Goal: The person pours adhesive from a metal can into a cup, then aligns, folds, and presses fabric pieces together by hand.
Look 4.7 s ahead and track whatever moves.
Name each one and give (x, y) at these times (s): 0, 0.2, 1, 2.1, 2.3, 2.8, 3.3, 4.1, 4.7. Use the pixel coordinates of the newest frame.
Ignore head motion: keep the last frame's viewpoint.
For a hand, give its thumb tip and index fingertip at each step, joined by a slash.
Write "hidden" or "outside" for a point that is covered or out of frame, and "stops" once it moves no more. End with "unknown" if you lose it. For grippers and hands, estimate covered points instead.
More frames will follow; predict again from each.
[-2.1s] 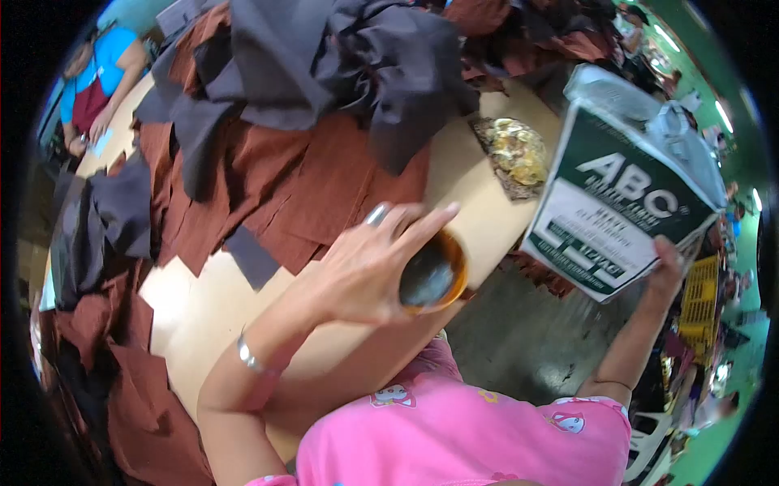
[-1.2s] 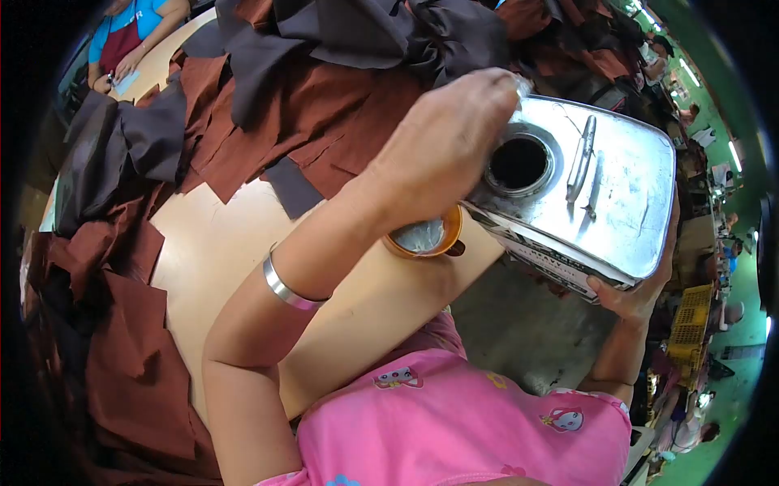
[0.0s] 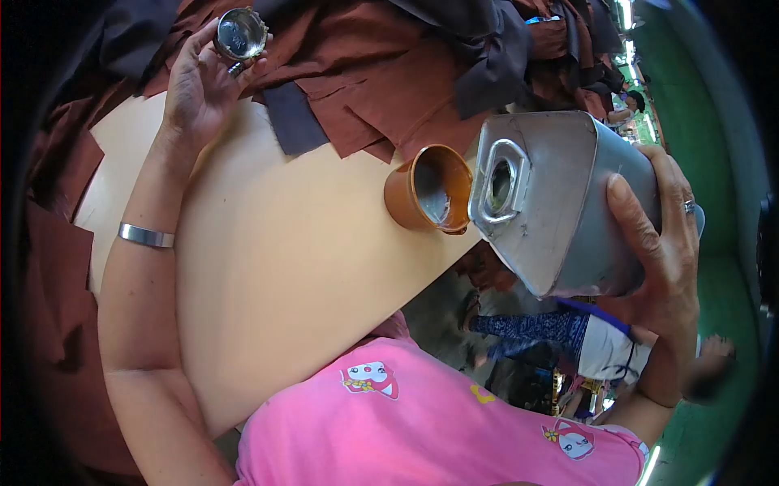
metal ABC adhesive can: (570, 204) (569, 202) (566, 198) (568, 193) (572, 194) (586, 209) (593, 222) (581, 227) (588, 216)
round metal can cap: (241, 34) (245, 38) (256, 46) (263, 49) (274, 48) (453, 155) (463, 163) (539, 190) (538, 185)
left hand: (212, 24)/(249, 18) (216, 25)/(247, 20) (229, 33)/(259, 29) (236, 35)/(264, 32) (254, 38)/(277, 27) (447, 182)/(469, 132) (441, 184)/(493, 151) (532, 214)/(551, 161) (508, 220)/(555, 165)
right hand: (604, 284)/(605, 179) (616, 283)/(604, 175) (621, 283)/(595, 169) (618, 281)/(606, 167) (618, 282)/(618, 166) (599, 280)/(647, 186) (609, 298)/(673, 210) (588, 287)/(641, 205) (576, 274)/(642, 196)

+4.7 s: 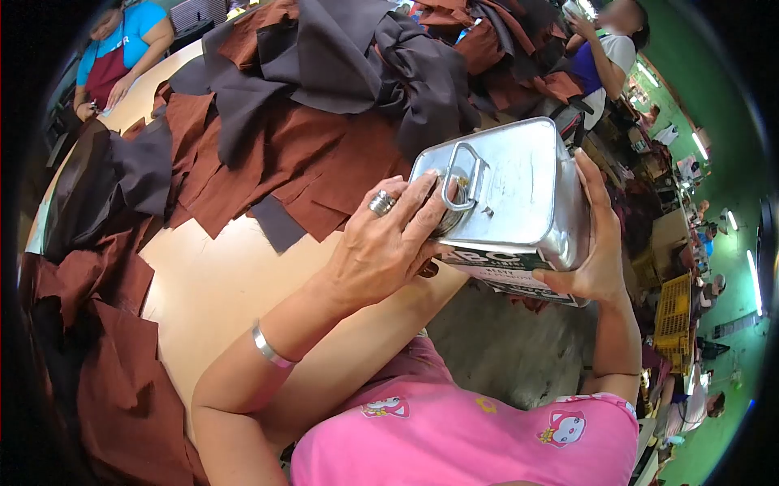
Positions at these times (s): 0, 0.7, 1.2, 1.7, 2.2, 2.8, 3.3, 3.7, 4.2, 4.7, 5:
metal ABC adhesive can: (505, 209) (524, 236) (518, 234) (536, 251) (607, 163) (544, 104) (536, 110) stops
round metal can cap: (448, 204) (469, 220) (467, 213) (494, 225) hidden hidden hidden hidden hidden hidden hidden
orange-brown mug: (426, 265) (426, 265) (426, 265) (426, 265) (426, 265) (392, 247) (394, 243) (391, 240) (464, 207) (471, 203) (469, 184)
dark gray fabric piece with brown lining: (377, 79) (377, 79) (377, 79) (377, 79) (377, 79) (377, 79) (377, 79) (377, 79) (377, 79) (377, 79) (353, 101)
left hand: (439, 245)/(451, 179) (432, 238)/(425, 162) (448, 253)/(466, 211) (448, 253)/(460, 200) (384, 287)/(366, 188) (379, 291)/(372, 210) (386, 291)/(365, 208) (343, 299)/(341, 259) (348, 294)/(344, 262) (357, 246)/(365, 220) (357, 177)/(358, 172)
right hand: (537, 270)/(575, 152) (562, 287)/(598, 173) (544, 288)/(601, 185) (563, 292)/(605, 207) (625, 167)/(665, 150) (553, 110)/(595, 117) (462, 203)/(485, 148) (383, 256)/(405, 177) (447, 210)/(487, 158) (460, 212)/(491, 155) (461, 193)/(483, 139)

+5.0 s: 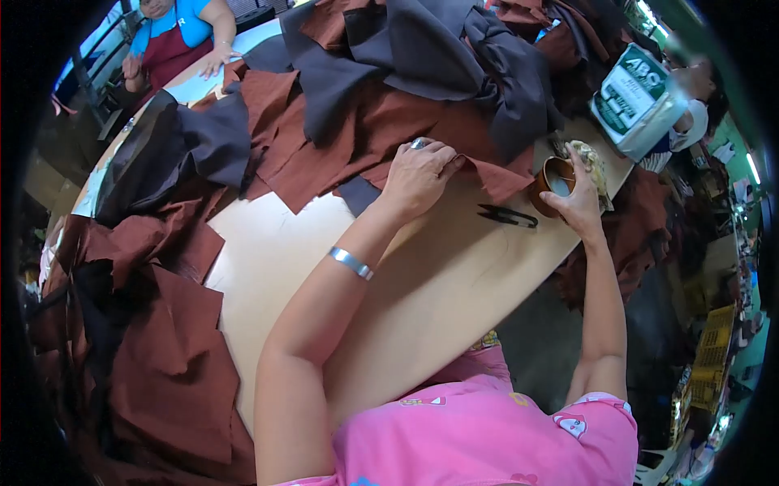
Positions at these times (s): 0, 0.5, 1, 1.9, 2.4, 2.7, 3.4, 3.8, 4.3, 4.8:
dark gray fabric piece with brown lining: (444, 91) (410, 90) (340, 213) (287, 180) (285, 174) (292, 175) (325, 220) (322, 208) (287, 186) (285, 191)
left hand: (453, 167)/(452, 162) (287, 158)/(296, 146) (255, 276)/(264, 257) (306, 171)/(313, 150) (306, 180)/(301, 165) (261, 154)/(267, 138) (301, 247)/(312, 217) (345, 285)/(344, 264) (272, 231)/(286, 213) (275, 259)/(268, 236)
right hand: (546, 194)/(570, 143) (543, 192)/(572, 142) (527, 179)/(561, 124) (220, 53)/(197, 10) (358, 240)/(370, 170) (370, 234)/(363, 163) (409, 245)/(418, 184) (387, 206)/(388, 149) (327, 194)/(327, 130) (319, 189)/(320, 171)

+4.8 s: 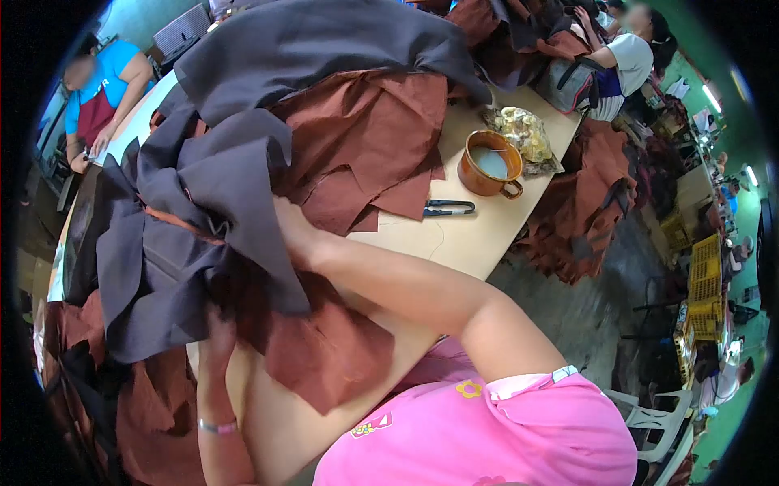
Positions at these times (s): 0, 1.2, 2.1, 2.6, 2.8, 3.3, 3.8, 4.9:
dark gray fabric piece with brown lining: (213, 237) (220, 249) (231, 254) (246, 277) (243, 285) (246, 282) (216, 251) (244, 284)
left hand: (223, 303)/(212, 282) (284, 271)/(251, 227) (262, 266)/(250, 235) (246, 270)/(252, 249) (245, 278)/(253, 254) (243, 274)/(244, 244) (231, 279)/(237, 246) (234, 277)/(245, 242)
right hand: (235, 231)/(234, 212) (297, 271)/(284, 194) (499, 199)/(497, 159) (352, 271)/(336, 257) (283, 301)/(264, 298) (273, 270)/(253, 264) (274, 272)/(252, 266) (291, 285)/(271, 289)

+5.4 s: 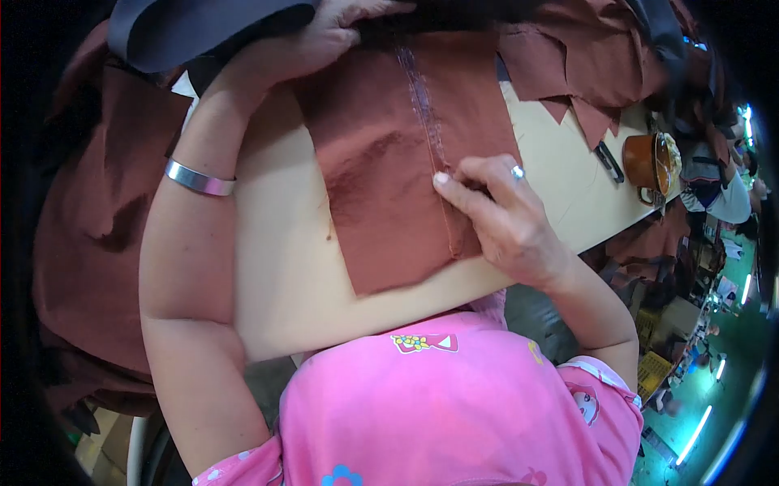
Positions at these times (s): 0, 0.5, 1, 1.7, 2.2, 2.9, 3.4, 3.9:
dark gray fabric piece with brown lining: (383, 73) (354, 41) outside (361, 52) (374, 79) (387, 105) (341, 32) outside
left hand: (351, 37)/(406, 5) (338, 34)/(397, 4) (352, 38)/(404, 2) (351, 34)/outside (359, 36)/(404, 5) (355, 38)/(403, 6) (394, 74)/(460, 48) outside/(466, 2)
right hand: (470, 208)/(444, 178) (592, 237)/(599, 213) (652, 201)/(663, 171) (422, 50)/(390, 37) (456, 117)/(415, 109) (486, 268)/(462, 260) unknown

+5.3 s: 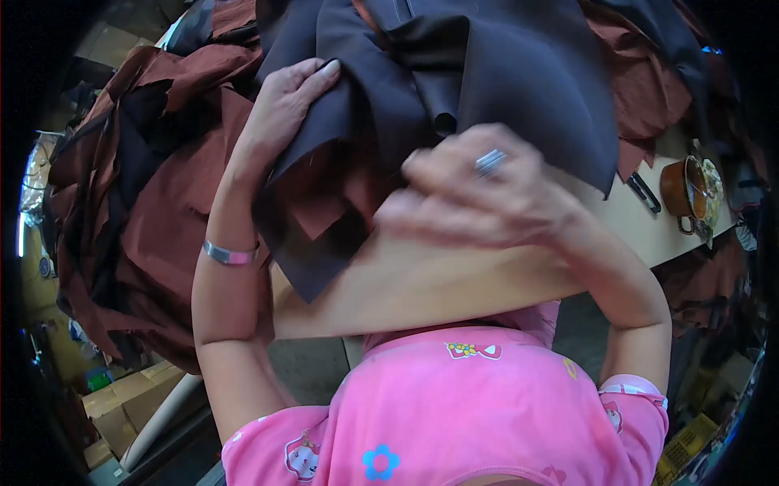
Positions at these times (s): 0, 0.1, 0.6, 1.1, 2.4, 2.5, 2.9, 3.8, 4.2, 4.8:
dark gray fabric piece with brown lining: (426, 97) (423, 103) (415, 107) (425, 105) (403, 131) (395, 129) (432, 149) (447, 123) (456, 94) (433, 108)
left hand: (337, 66)/(341, 83) (344, 56)/(353, 71) (315, 49)/(323, 60) (299, 64)/(304, 53) (366, 119)/(367, 95) (374, 122)/(372, 100) (372, 122)/(368, 106) (406, 140)/(414, 114) (347, 84)/(345, 70) (400, 120)/(409, 103)
right hand: (437, 195)/(395, 192) (383, 212)/(329, 210) (513, 186)/(505, 147) (547, 261)/(549, 243) (473, 220)/(447, 140) (472, 207)/(432, 153) (534, 200)/(510, 159) unknown

